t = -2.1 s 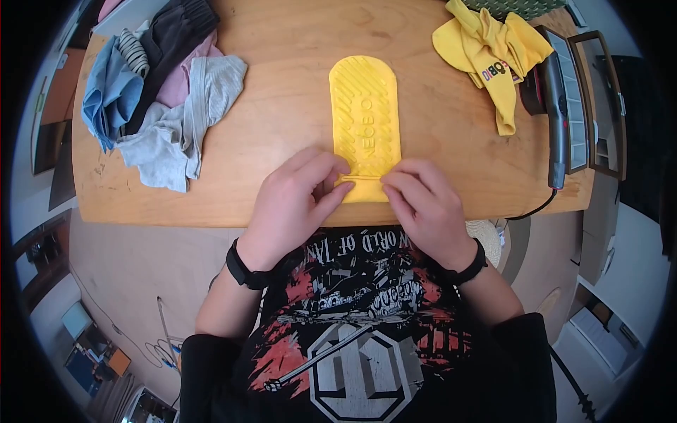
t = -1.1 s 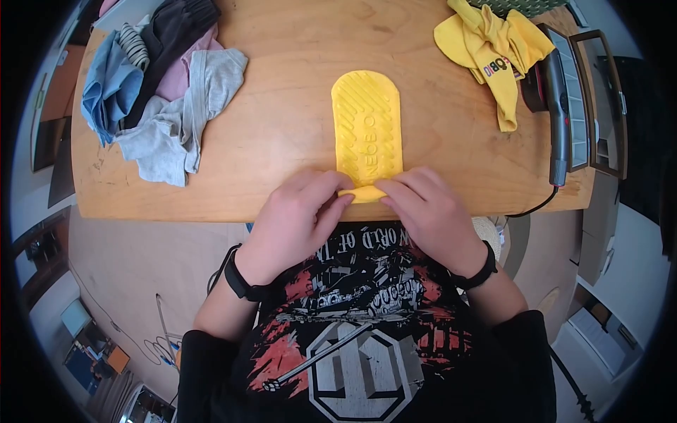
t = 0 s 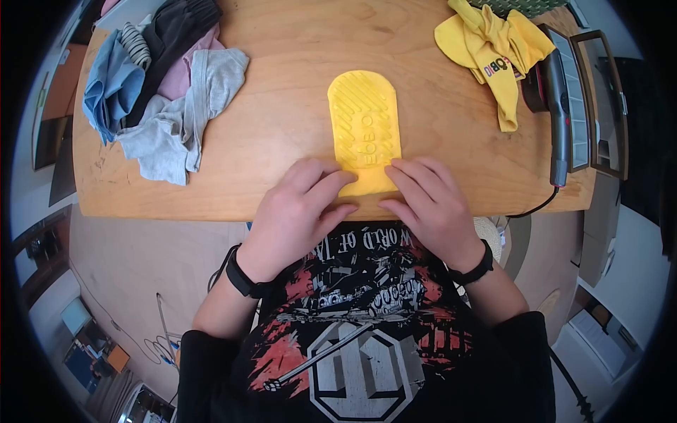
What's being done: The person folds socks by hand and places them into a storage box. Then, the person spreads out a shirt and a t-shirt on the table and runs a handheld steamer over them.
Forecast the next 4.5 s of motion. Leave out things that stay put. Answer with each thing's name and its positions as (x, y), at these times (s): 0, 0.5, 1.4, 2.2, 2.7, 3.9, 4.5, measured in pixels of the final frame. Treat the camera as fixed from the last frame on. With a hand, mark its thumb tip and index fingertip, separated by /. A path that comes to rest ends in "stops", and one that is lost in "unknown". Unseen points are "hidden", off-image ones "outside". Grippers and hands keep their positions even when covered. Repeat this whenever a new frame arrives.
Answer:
yellow ankle sock: (364, 134) (373, 149) (370, 147) (371, 160) (372, 159) (373, 163) (377, 168)
left hand: (349, 203)/(349, 181) (348, 200)/(343, 187) (350, 198)/(349, 180) (347, 182)/(343, 166) (345, 193)/(351, 171) (352, 164)/(342, 152) (355, 175)/(361, 149)
right hand: (394, 199)/(398, 173) (396, 200)/(397, 187) (396, 198)/(400, 178) (394, 180)/(400, 173) (391, 197)/(393, 167) (391, 168)/(404, 152) (392, 171)/(408, 159)

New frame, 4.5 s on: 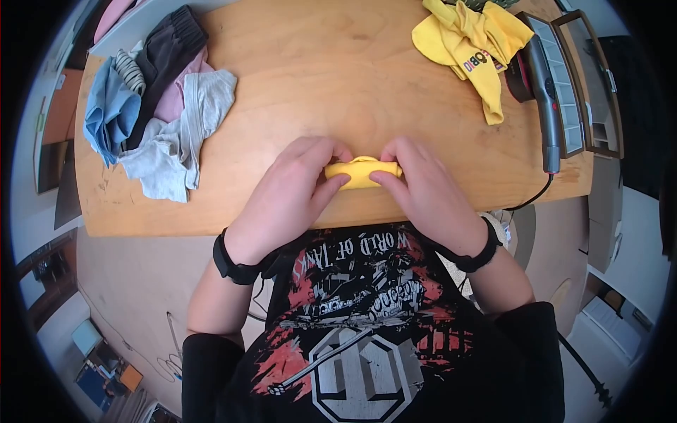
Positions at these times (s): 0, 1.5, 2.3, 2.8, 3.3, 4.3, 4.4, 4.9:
yellow ankle sock: (363, 172) (403, 92) (536, 19) (545, 30) stops
yellow ankle sock: (507, 30) (507, 30) (507, 30) (507, 30) (507, 30) (553, 10) (567, 5) (421, 64)
left hand: (343, 181)/(346, 155) (410, 93)/(422, 84) (408, 97)/(418, 90) (416, 97)/(426, 100) (415, 99)/(426, 103) (413, 105)/(427, 101) (412, 110)/(433, 91) (340, 68)/(364, 53)
right hand: (378, 174)/(393, 161) (418, 78)/(424, 62) (537, 23)/(534, 23) (544, 24)/(551, 32) (542, 28)/(556, 28) (583, 2)/outside unknown

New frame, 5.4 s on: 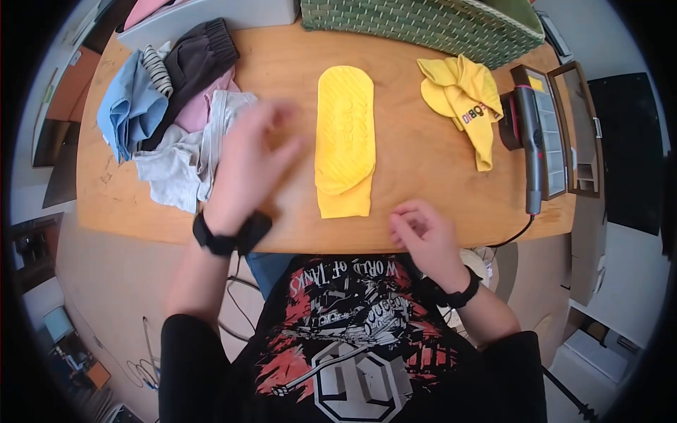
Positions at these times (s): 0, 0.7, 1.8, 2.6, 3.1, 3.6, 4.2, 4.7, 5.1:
yellow ankle sock: (345, 141) (350, 174) (357, 174) (355, 188) (355, 184) (357, 190) (358, 188) (356, 188) (356, 196)
left hand: (299, 141)/(294, 112) (333, 256)/(342, 228) (339, 228)/(338, 219) (341, 247)/(341, 235) (339, 226)/(334, 217) (334, 243)/(343, 228) (338, 217)/(335, 208) (328, 228)/(341, 214) (340, 237)/(345, 219)
right hand: (391, 221)/(391, 218) (375, 252)/(372, 223) (378, 226)/(376, 215) (385, 244)/(379, 229) (384, 224)/(383, 216) (386, 247)/(379, 227) (381, 225)/(380, 212) (385, 223)/(386, 210) (377, 237)/(383, 216)

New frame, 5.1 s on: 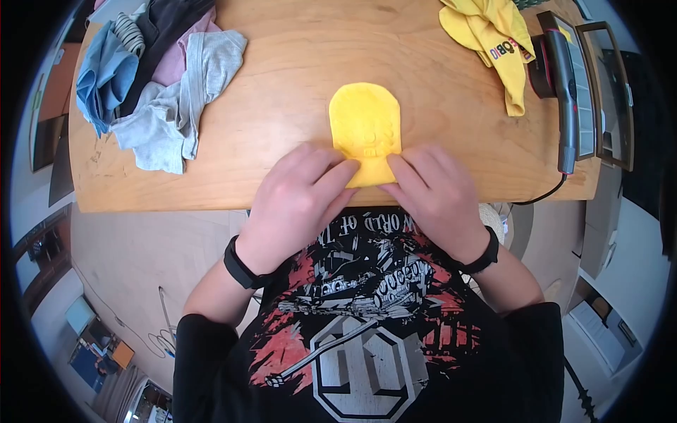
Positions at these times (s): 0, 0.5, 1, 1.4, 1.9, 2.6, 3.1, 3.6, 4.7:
yellow ankle sock: (365, 135) (365, 137) (363, 135) (361, 134) (361, 158) (363, 162) (375, 183) (363, 169) (349, 149)
left hand: (347, 188)/(353, 166) (350, 163)/(338, 154) (337, 153)/(326, 144) (340, 172)/(343, 146) (342, 166)/(336, 154) (338, 163)/(343, 145) (387, 202)/(402, 184) (371, 152)/(392, 151) (335, 115)/(379, 130)
right hand: (393, 187)/(399, 161) (398, 163)/(400, 146) (397, 149)/(402, 135) (395, 168)/(392, 145) (389, 169)/(388, 157) (382, 164)/(389, 147) (382, 186)/(386, 146) (359, 194)/(360, 115) (358, 190)/(362, 111)

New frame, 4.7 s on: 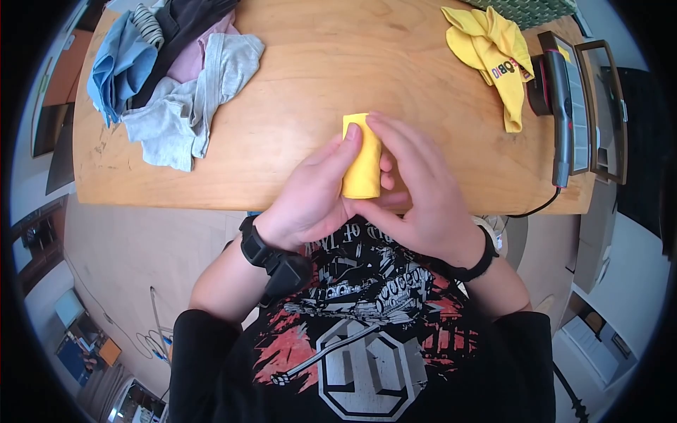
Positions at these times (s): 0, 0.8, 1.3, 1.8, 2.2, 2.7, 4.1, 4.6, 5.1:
yellow ankle sock: (362, 157) (384, 187) (389, 193) (603, 85) (578, 72) (572, 75) stops
yellow ankle sock: hidden (505, 47) (505, 47) (505, 47) (505, 47) (505, 47) hidden (366, 120) (368, 128)
left hand: (350, 124)/(389, 140) (393, 192)/(398, 176) (382, 206)/(384, 196) (340, 176)/(353, 183) (331, 188)/(332, 191) (334, 185)/(331, 188) (333, 183)/(331, 186) (344, 198)/(336, 170) (357, 212)/(365, 180)
right hand: (368, 195)/(377, 122) (394, 197)/(390, 157) (414, 201)/(416, 181) (594, 88)/(593, 77) (578, 66)/(581, 68) (573, 69)/(582, 72) unknown

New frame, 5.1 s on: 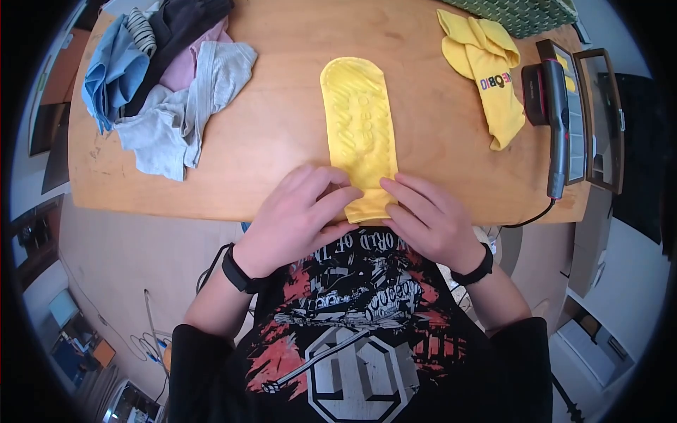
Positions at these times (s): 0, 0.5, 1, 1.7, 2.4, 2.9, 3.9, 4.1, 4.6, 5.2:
left hand: (348, 226)/(357, 194) (352, 210)/(351, 194) (354, 193)/(354, 184) (343, 206)/(353, 190) (350, 196)/(341, 187) (347, 225)/(353, 189) (336, 211)/(349, 198) (329, 215)/(348, 202) (337, 229)/(348, 208) (348, 211)/(346, 197)
right hand: (394, 221)/(397, 208) (390, 210)/(388, 194) (393, 196)/(389, 185) (392, 209)/(389, 188) (392, 201)/(388, 185) (384, 226)/(388, 203) (394, 220)/(388, 206) (399, 220)/(392, 207) (401, 227)/(393, 212) (388, 209)/(392, 197)

